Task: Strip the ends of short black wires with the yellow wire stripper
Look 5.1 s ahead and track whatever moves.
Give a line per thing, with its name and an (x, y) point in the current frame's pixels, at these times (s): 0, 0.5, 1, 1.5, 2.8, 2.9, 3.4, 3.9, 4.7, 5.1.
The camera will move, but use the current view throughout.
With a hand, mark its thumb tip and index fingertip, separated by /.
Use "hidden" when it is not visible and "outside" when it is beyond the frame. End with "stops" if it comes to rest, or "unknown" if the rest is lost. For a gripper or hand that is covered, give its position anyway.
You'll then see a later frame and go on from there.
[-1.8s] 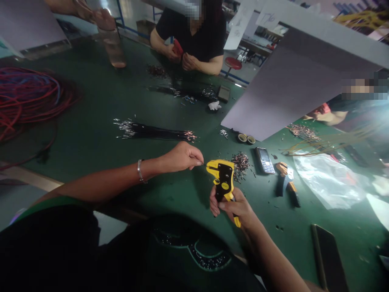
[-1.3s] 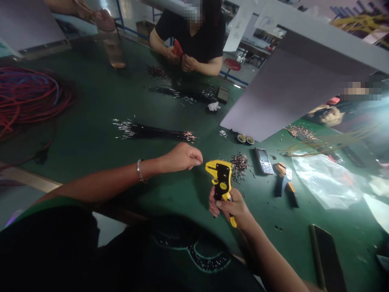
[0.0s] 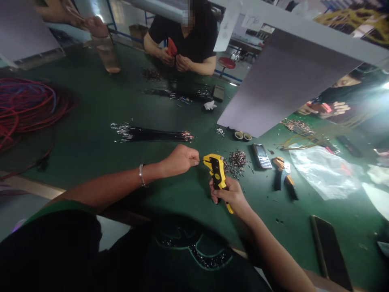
yellow and black wire stripper: (218, 176) (234, 168) (197, 185) (221, 167) (205, 190) stops
short black wire: (198, 159) (192, 150) (188, 137) (188, 139) (202, 158) (204, 160) (206, 164) (208, 167) (206, 161) (203, 162)
left hand: (196, 162)/(196, 167) (192, 153)/(192, 157) (190, 138)/(186, 139) (190, 139)/(186, 141) (197, 158)/(198, 161) (198, 160)/(200, 164) (200, 163)/(201, 167) (201, 164)/(204, 166) (206, 155)/(206, 158) (205, 153)/(204, 156)
right hand: (214, 193)/(213, 185) (227, 184)/(227, 177) (201, 196)/(200, 182) (226, 174)/(226, 163) (211, 186)/(209, 176) (212, 176)/(212, 168) (215, 171)/(212, 174) (208, 178)/(210, 182) (207, 173)/(208, 177) (203, 178)/(206, 182)

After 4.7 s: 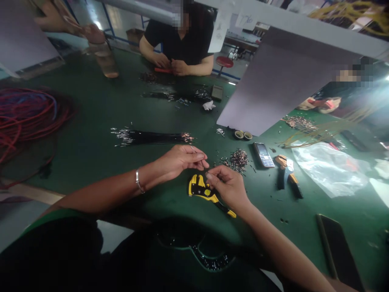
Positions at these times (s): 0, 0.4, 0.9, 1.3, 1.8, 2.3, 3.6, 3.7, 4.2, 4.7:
yellow and black wire stripper: (207, 192) (207, 192) (207, 192) (207, 192) (207, 192) (207, 192) (222, 177) (219, 178) (222, 181) (219, 185)
short black wire: (205, 163) (203, 164) (202, 160) (203, 160) (202, 167) (198, 162) (197, 152) (197, 152) (198, 153) (201, 157)
left hand: (205, 157)/(205, 159) (204, 154)/(204, 158) (202, 151)/(202, 154) (203, 153)/(204, 156) (206, 168)/(204, 168) (201, 162)/(196, 164) (201, 152)/(196, 155) (201, 152)/(196, 155) (201, 153)/(196, 156) (204, 157)/(200, 160)
right hand: (208, 175)/(208, 178) (204, 180)/(206, 184) (204, 177)/(204, 176) (205, 173)/(204, 178) (205, 176)/(206, 181) (216, 184)/(213, 187) (221, 193)/(213, 175) (217, 191)/(213, 174) (216, 197)/(210, 179) (211, 203)/(204, 182)

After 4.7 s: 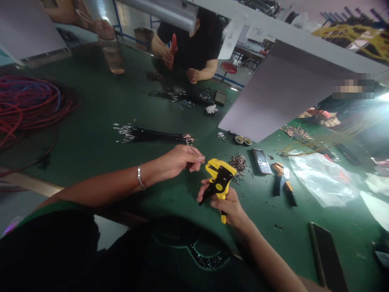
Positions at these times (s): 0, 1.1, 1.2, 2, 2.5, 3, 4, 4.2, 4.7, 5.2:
yellow and black wire stripper: (219, 187) (220, 188) (222, 188) (220, 188) (220, 186) (216, 189) (233, 175) (227, 179) (209, 189) (191, 200)
short black wire: (203, 158) (202, 160) (203, 160) (199, 160) (201, 154) (203, 152) (195, 153) (197, 150) (196, 143) (197, 143)
left hand: (207, 158)/(202, 161) (206, 161)/(201, 163) (205, 161)/(201, 163) (205, 163)/(200, 165) (203, 155)/(203, 156) (203, 152)/(205, 155) (198, 158)/(197, 159) (197, 152)/(197, 153) (195, 147)/(197, 146) (199, 143)/(200, 148)
right hand: (210, 204)/(204, 184) (210, 202)/(204, 186) (210, 202)/(205, 186) (210, 201)/(207, 194) (209, 198)/(208, 195) (204, 203)/(204, 199) (224, 190)/(224, 183) (221, 193)/(220, 183) (210, 199)/(207, 190) (197, 208)/(198, 197)

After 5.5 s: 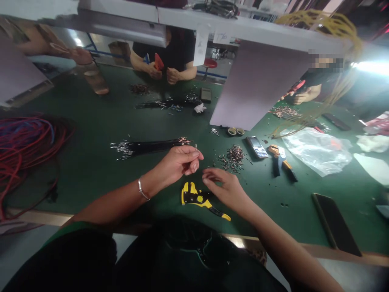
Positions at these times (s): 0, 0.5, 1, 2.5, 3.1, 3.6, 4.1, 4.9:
yellow and black wire stripper: (200, 199) (200, 199) (200, 199) (200, 199) (200, 199) (200, 199) (201, 199) (230, 164)
short black wire: (199, 155) (204, 164) (208, 165) (197, 157) (198, 152) (199, 151) (199, 152) (201, 146)
left hand: (201, 154)/(202, 159) (206, 161)/(207, 167) (209, 163)/(210, 168) (197, 152)/(199, 153) (196, 147)/(198, 151) (197, 148)/(199, 151) (197, 150)/(198, 150) (196, 147)/(198, 146)
right hand: (206, 180)/(202, 175) (206, 178)/(200, 180) (209, 173)/(211, 180) (200, 168)/(197, 170) (212, 176)/(210, 180) (243, 182)/(242, 184) (212, 206)/(209, 190) (241, 183)/(225, 170)

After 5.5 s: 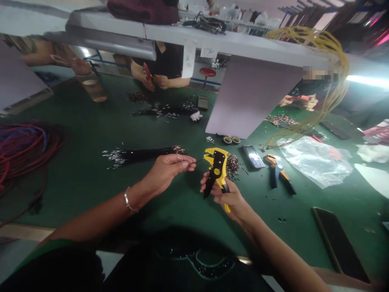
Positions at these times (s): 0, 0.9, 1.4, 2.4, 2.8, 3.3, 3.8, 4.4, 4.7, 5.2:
yellow and black wire stripper: (217, 173) (205, 175) (207, 174) (206, 177) (206, 176) (205, 176) (209, 173) (221, 166) (212, 179) (208, 182)
short black wire: (194, 161) (191, 170) (194, 170) (192, 170) (194, 170) (194, 170) (199, 169) (193, 157) (186, 155) (185, 158)
left hand: (191, 163)/(193, 162) (193, 167)/(192, 166) (194, 169)/(193, 168) (195, 170)/(193, 168) (196, 171)/(194, 170) (197, 170)/(195, 170) (199, 169)/(197, 169) (192, 156)/(192, 157) (185, 153)/(186, 155) (187, 157)/(187, 160)
right hand: (216, 200)/(208, 177) (207, 190)/(206, 170) (207, 190)/(208, 172) (207, 191)/(207, 178) (208, 190)/(208, 177) (207, 190)/(207, 179) (209, 186)/(208, 178) (214, 184)/(213, 173) (211, 201)/(201, 186) (209, 207)/(198, 189)

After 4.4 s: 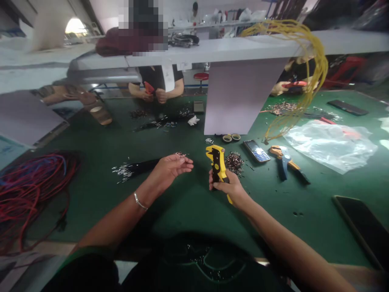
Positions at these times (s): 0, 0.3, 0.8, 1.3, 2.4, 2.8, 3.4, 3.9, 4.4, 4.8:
yellow and black wire stripper: (218, 166) (209, 180) (207, 183) (207, 184) (207, 186) (206, 186) (205, 187) (197, 199) (202, 193) (203, 190)
short black wire: (190, 161) (183, 160) (182, 163) (182, 165) (180, 167) (179, 167) (182, 164) stops
left hand: (188, 160)/(188, 161) (181, 159)/(183, 160) (184, 162)/(184, 165) (183, 161)/(184, 165) (183, 164)/(183, 168) (183, 165)/(184, 168) (183, 161)/(185, 163) (187, 167)/(187, 170) (185, 166)/(184, 167) (184, 165)/(184, 166)
right hand: (214, 184)/(213, 174) (211, 202)/(201, 188) (209, 207)/(198, 192) (208, 207)/(198, 193) (207, 208)/(200, 197) (204, 207)/(202, 199) (202, 209)/(202, 200) (203, 214)/(198, 206) stops

